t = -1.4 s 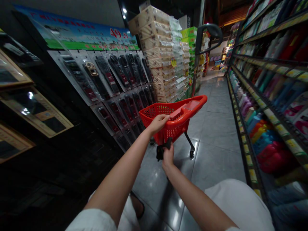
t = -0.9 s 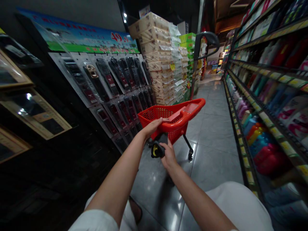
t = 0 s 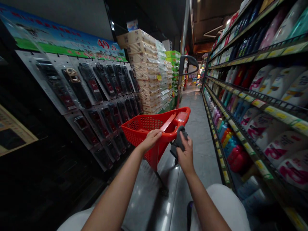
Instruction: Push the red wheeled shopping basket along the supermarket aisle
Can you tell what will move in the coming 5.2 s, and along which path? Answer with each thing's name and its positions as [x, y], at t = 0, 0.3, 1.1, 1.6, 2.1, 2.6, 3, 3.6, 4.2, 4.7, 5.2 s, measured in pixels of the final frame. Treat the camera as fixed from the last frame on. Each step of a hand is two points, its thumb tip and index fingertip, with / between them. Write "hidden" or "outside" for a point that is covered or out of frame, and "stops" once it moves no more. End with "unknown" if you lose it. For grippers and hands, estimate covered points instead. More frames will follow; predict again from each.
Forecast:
red wheeled shopping basket: [153, 135] [153, 132] [154, 131] [157, 135] [157, 136] [155, 141] [154, 143] [151, 149] [152, 162] [158, 174] [155, 180]
dark grey cleaning cloth: [179, 141] [186, 128] [179, 136] [195, 135] [193, 132] [201, 130] [187, 134] [189, 134] [188, 127] [184, 123] [170, 126]
left hand: [162, 132]/[165, 135] [163, 133]/[164, 136] [163, 134]/[163, 136] [171, 138]/[172, 133] [165, 138]/[165, 135] [170, 140]/[170, 136] [159, 143]/[158, 146] [162, 148]/[161, 150] [165, 150]/[165, 150] [133, 147]/[134, 143] [128, 155]/[130, 150]
right hand: [180, 147]/[184, 131] [182, 137]/[185, 122] [182, 144]/[177, 128] [201, 141]/[189, 130] [198, 141]/[187, 129] [201, 139]/[193, 128] [182, 142]/[177, 132] [186, 142]/[181, 132] [189, 135]/[181, 132] [184, 130]/[177, 124] [170, 131]/[166, 127]

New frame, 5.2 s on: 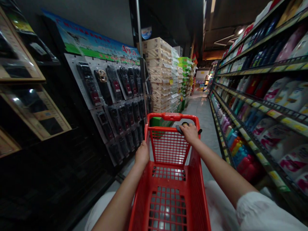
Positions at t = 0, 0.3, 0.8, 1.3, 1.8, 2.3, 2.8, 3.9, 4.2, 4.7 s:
red wheeled shopping basket: [169, 176] [166, 180] [163, 180] [164, 176] [162, 174] [165, 180] [166, 178] [165, 175] [164, 172] [165, 169]
dark grey cleaning cloth: [184, 128] [174, 129] [155, 130] [180, 128] [148, 128] [154, 129] [184, 130] [194, 135] [194, 118] [180, 113]
left hand: [145, 150]/[147, 146] [141, 152]/[143, 147] [137, 152]/[137, 144] [141, 143]/[137, 136] [141, 145]/[136, 138] [143, 147]/[139, 139] [145, 146]/[141, 137] stops
right hand: [184, 132]/[180, 128] [176, 134]/[171, 128] [158, 133]/[154, 128] [180, 131]/[177, 129] [146, 129]/[145, 128] [155, 135]/[150, 130] [183, 135]/[181, 128] [191, 144]/[189, 136] [193, 125]/[191, 116] [178, 115]/[178, 116]

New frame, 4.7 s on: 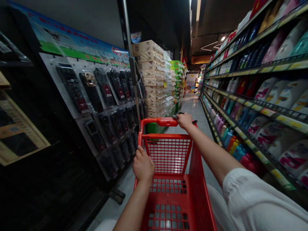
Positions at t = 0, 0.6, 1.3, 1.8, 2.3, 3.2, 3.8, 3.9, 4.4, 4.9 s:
dark grey cleaning cloth: [179, 117] [162, 122] [195, 124] [196, 121] [181, 118] [146, 122] [166, 115] [169, 119] [152, 119] [153, 122]
right hand: [178, 118]/[177, 119] [161, 127]/[156, 125] [196, 131]/[191, 128] [196, 127]/[191, 123] [180, 119]/[179, 120] [144, 125]/[140, 125] [166, 119]/[162, 116] [169, 120]/[165, 117] [150, 121]/[148, 120] [153, 129]/[150, 127]

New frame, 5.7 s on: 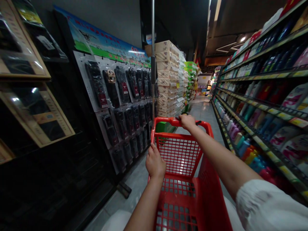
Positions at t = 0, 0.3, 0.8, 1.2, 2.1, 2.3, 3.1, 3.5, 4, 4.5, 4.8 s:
red wheeled shopping basket: [178, 184] [178, 182] [179, 184] [179, 188] [180, 190] [180, 190] [179, 187] [177, 184] [178, 181] [173, 169] [175, 170]
dark grey cleaning cloth: [183, 118] [168, 117] [158, 125] [159, 132] [154, 135] [153, 138] [154, 132] [153, 100] [152, 92] [152, 55] [153, 66]
right hand: [182, 120]/[179, 119] [164, 119]/[163, 120] [157, 129]/[152, 125] [160, 136]/[154, 133] [155, 141]/[148, 137] [157, 142]/[148, 139] [155, 136]/[149, 135] [152, 110]/[146, 105] [154, 100]/[147, 98] [150, 70]/[146, 52] [151, 82]/[146, 64]

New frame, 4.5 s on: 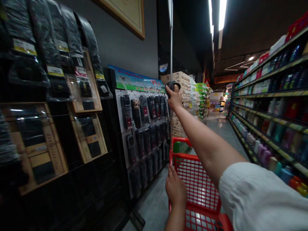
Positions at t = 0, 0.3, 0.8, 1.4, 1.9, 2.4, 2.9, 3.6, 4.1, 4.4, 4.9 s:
red wheeled shopping basket: [197, 196] [200, 197] [202, 205] [208, 217] [208, 225] outside outside outside outside [212, 230] [208, 218]
dark grey cleaning cloth: [172, 87] [173, 94] [172, 120] [174, 148] [174, 176] [174, 166] [175, 225] [175, 162] [177, 230] [192, 190] [207, 152]
left hand: [175, 180]/[173, 167] [175, 180]/[173, 166] [175, 180]/[171, 166] [174, 174]/[168, 164] [165, 173]/[167, 170] [163, 176]/[168, 172] [160, 168]/[173, 171] [157, 168]/[170, 171] [165, 170]/[172, 173] [174, 169]/[175, 168] [175, 177]/[177, 176]
right hand: [170, 97]/[167, 85] [171, 107]/[167, 94] [172, 130]/[165, 122] [178, 157]/[169, 152] [180, 189]/[167, 178] [177, 178]/[168, 167] outside/[166, 230] [179, 174]/[170, 162] outside [203, 203]/[187, 184] [206, 158]/[202, 152]

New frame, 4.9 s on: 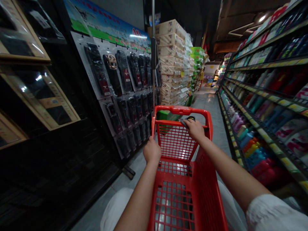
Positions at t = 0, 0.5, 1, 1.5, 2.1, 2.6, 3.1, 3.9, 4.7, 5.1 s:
red wheeled shopping basket: [178, 170] [175, 168] [177, 170] [176, 170] [172, 167] [173, 163] stops
dark grey cleaning cloth: [188, 121] [160, 120] [173, 121] [190, 121] [192, 132] [193, 132] [189, 146] [171, 131] [183, 132] [190, 132]
left hand: [155, 142]/[156, 141] [153, 143]/[154, 141] [153, 142]/[153, 140] [152, 142]/[153, 141] [150, 142]/[150, 141] stops
right hand: [186, 126]/[183, 121] [159, 123]/[156, 119] [176, 127]/[169, 120] [189, 126]/[185, 120] [186, 139]/[192, 128] [187, 138]/[191, 129] [183, 148]/[191, 143] [166, 140]/[166, 130] unknown

